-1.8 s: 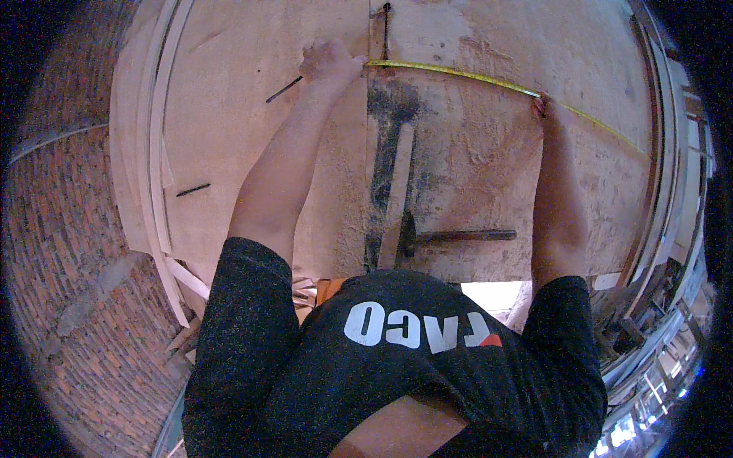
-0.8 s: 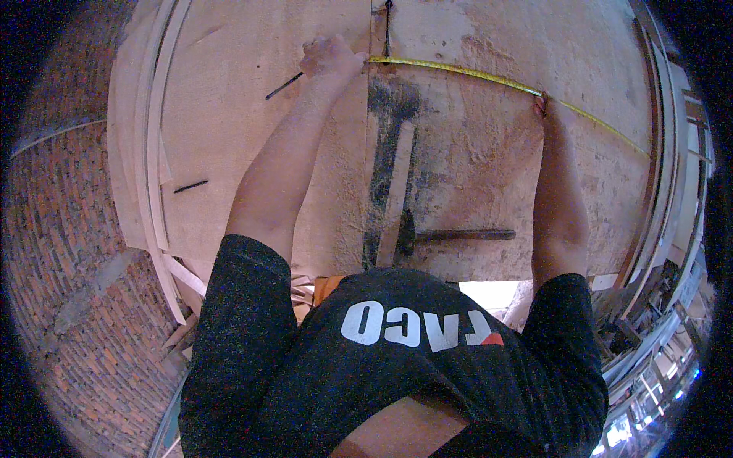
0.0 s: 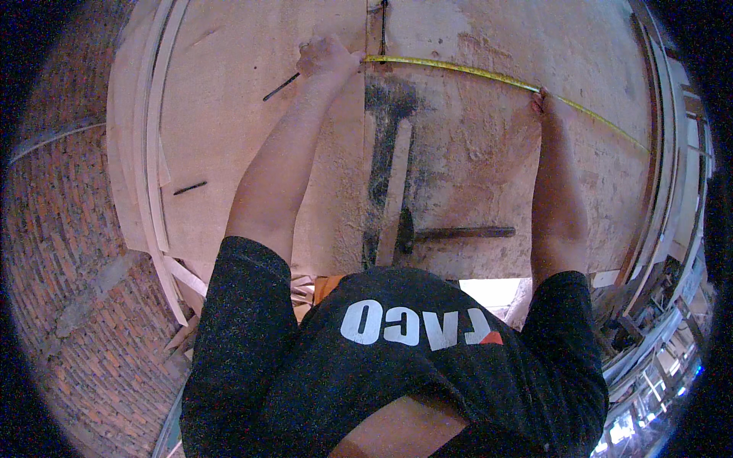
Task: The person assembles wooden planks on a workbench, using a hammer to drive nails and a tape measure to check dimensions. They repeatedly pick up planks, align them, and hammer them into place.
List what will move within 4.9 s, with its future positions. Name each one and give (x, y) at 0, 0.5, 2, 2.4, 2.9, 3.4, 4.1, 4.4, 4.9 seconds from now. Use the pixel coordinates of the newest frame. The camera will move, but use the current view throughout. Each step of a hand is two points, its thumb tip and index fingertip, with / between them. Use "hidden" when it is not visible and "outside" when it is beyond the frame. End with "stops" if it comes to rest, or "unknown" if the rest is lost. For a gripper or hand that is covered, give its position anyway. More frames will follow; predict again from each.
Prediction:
yellow tape measure: (359, 57) (359, 58) (312, 58) (319, 61) (285, 75) (293, 68) (300, 67) (296, 66) (272, 59)
long thick brown wooden plank: (657, 141) (657, 141) (657, 141) (657, 141) (648, 163) (650, 167) (649, 165) (646, 163) (644, 180)
left hand: (361, 55)/(331, 43) (360, 56)/(328, 41) (327, 51)/(310, 43) (325, 53)/(310, 48) (286, 70)/(272, 67) (295, 65)/(280, 63) (303, 63)/(288, 60) (307, 53)/(285, 56) (294, 46)/(276, 48)
right hand: (543, 89)/(539, 87) (536, 95)/(536, 90) (557, 107)/(551, 121) (631, 209)/(640, 221) (634, 219)/(641, 222) (637, 221)/(640, 225) (635, 221)/(638, 226) (631, 219)/(635, 225) (628, 297)/(619, 294)

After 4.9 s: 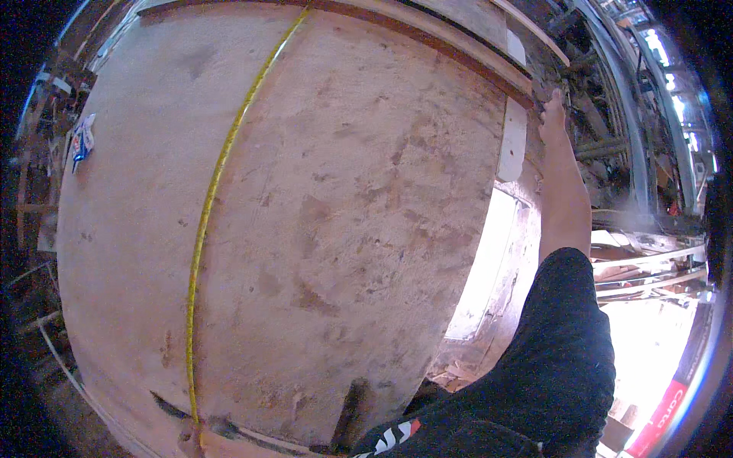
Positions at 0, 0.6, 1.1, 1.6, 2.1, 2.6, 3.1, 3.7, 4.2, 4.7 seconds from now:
yellow tape measure: (197, 433) (198, 441) (193, 416) (204, 405) (196, 390) (194, 375) (196, 386) (229, 425) (293, 453) (396, 419)
dark hammer: (349, 418) (349, 418) (349, 418) (349, 418) (349, 418) (349, 418) (349, 418) (349, 418) (389, 415) (513, 347)
long thick brown wooden plank: (372, 11) (380, 10) outside stops
left hand: (189, 417)/(190, 427) (191, 425)/(191, 433) (194, 423)/(195, 427) (205, 408)/(193, 400) (194, 401)/(184, 394) (185, 385)/(178, 380) (185, 390)/(177, 387) (223, 424)/(219, 421) (285, 451)/(291, 449) (410, 411)/(406, 407)
right hand: (553, 82)/(544, 89) (554, 85)/(526, 85) (553, 95)/(546, 93) (500, 276)/(490, 277) (481, 300)/(482, 298) (488, 320)/(486, 319) (471, 327)/(479, 325) (351, 408)/(330, 396) (403, 403)/(405, 392) (513, 351)/(519, 344)

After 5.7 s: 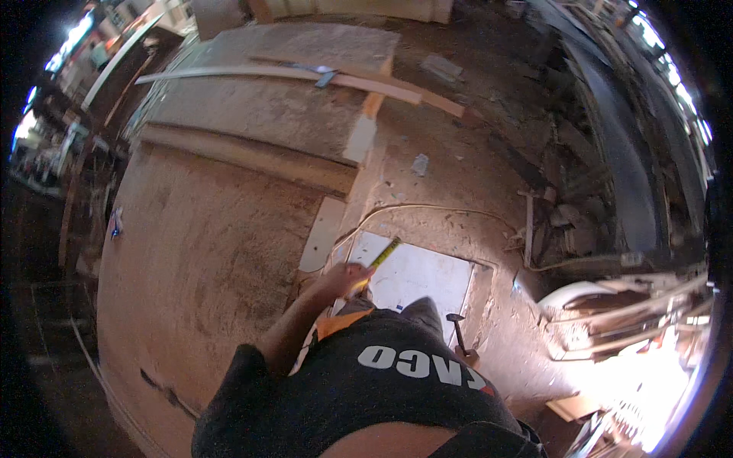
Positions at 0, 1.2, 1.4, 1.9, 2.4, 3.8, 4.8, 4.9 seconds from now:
yellow tape measure: (357, 285) (303, 106) stops
dark hammer: (458, 333) (392, 111) (353, 111) (276, 132) (269, 141) (197, 123) (226, 119) (226, 119)
short thin plywood strip: (366, 78) (366, 78) (366, 78) (366, 78) (366, 78) (366, 78) (330, 69) (332, 70)
left hand: (372, 267)/(367, 278) (248, 151)/(227, 161) (267, 160)/(236, 181) (278, 148)/(240, 183) (280, 152)/(240, 179) (283, 150)/(243, 179) (280, 156)/(241, 184) (279, 155)/(240, 184)
right hand: (457, 346)/(462, 354) (413, 129)/(411, 124) (377, 123)/(373, 118) (307, 129)/(284, 127) (298, 132)/(278, 133) (216, 124)/(206, 121) (384, 88)/(382, 76) (387, 91)/(386, 82)

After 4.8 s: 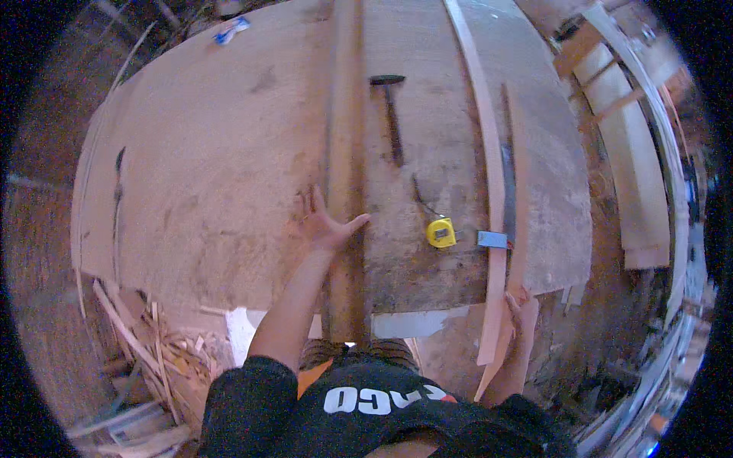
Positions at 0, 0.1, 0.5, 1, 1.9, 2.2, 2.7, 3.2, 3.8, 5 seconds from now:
short thin plywood strip: (521, 218) (521, 219) (540, 199) (405, 149) (213, 119) (196, 156) (176, 245) (158, 221) (147, 297) (196, 160)
left hand: (367, 220)/(312, 185) (366, 219)/(312, 183) (329, 234)/(289, 205) (192, 266)/(174, 260) (274, 415)/(272, 423) (262, 395)/(261, 402) (255, 390)/(253, 396) (261, 393)/(262, 400) (211, 372)/(213, 376) (163, 242)/(149, 239)
right hand: (509, 295)/(527, 284) (507, 298)/(521, 288) (533, 291)/(553, 285) (377, 303)/(390, 284) (261, 128)/(253, 115) (249, 157)/(238, 143) (222, 251)/(209, 238) (186, 219)/(173, 215) (178, 282)/(173, 276) (217, 168)/(219, 149)

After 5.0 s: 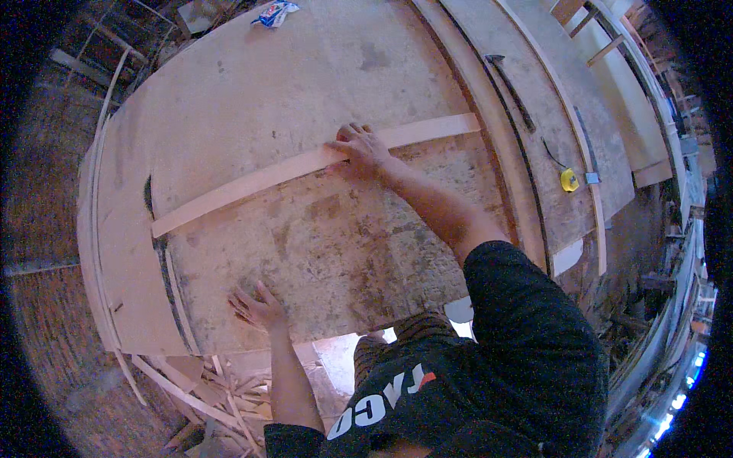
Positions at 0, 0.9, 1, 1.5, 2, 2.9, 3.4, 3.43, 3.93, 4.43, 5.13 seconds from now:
short thin plywood strip: (315, 160) (283, 150) (281, 149) (281, 147) (342, 136) hidden hidden hidden hidden hidden hidden
left hand: (260, 284)/(236, 288) (269, 279)/(241, 283) (268, 279)/(242, 283) (269, 280)/(244, 283) (264, 285)/(239, 287) (272, 343)/(257, 344) (347, 419)/(349, 421) (349, 422)/(351, 424) (309, 410)/(312, 413) (186, 409)/(190, 409) (116, 312)/(117, 315)
right hand: (333, 168)/(329, 145) (337, 142)/(332, 122) (336, 141)/(330, 121) (338, 138)/(332, 118) (395, 148)/(398, 121) (500, 169)/(509, 159) (310, 337)/(301, 335) (307, 344)/(299, 342) (246, 353)/(245, 348) (141, 321)/(139, 316) (130, 327)/(134, 318)

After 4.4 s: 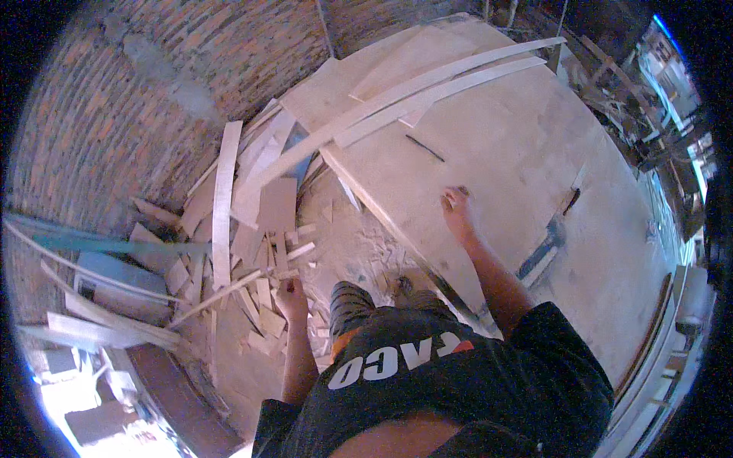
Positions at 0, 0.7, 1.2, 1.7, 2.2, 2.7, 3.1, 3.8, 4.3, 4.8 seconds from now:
long thin plywood strip: (395, 94) (395, 94) (442, 61) (414, 80) (442, 60) (447, 64) (466, 74) (450, 86) (485, 124) (494, 165)
medium-length pale plywood strip: (429, 97) (429, 97) (429, 97) (445, 93) (451, 88) (457, 93) (487, 108) (523, 192) (519, 219) (532, 202)
left hand: (298, 278)/(297, 280) (363, 111)/(350, 109) (354, 137)/(346, 126) (356, 133)/(347, 121) (349, 153)/(351, 129) (324, 152)/(326, 148) (334, 167)/(332, 167) (431, 108)/(428, 119) (480, 139)/(479, 151) (454, 248)/(455, 257)
right hand: (442, 197)/(446, 192) (377, 151)/(387, 153) (372, 143)/(382, 145) (381, 134)/(399, 140) (362, 134)/(371, 136) (370, 136)/(371, 139) (398, 164)/(409, 161) (437, 281)/(445, 276) (412, 310)/(426, 308) (410, 318)/(444, 325)

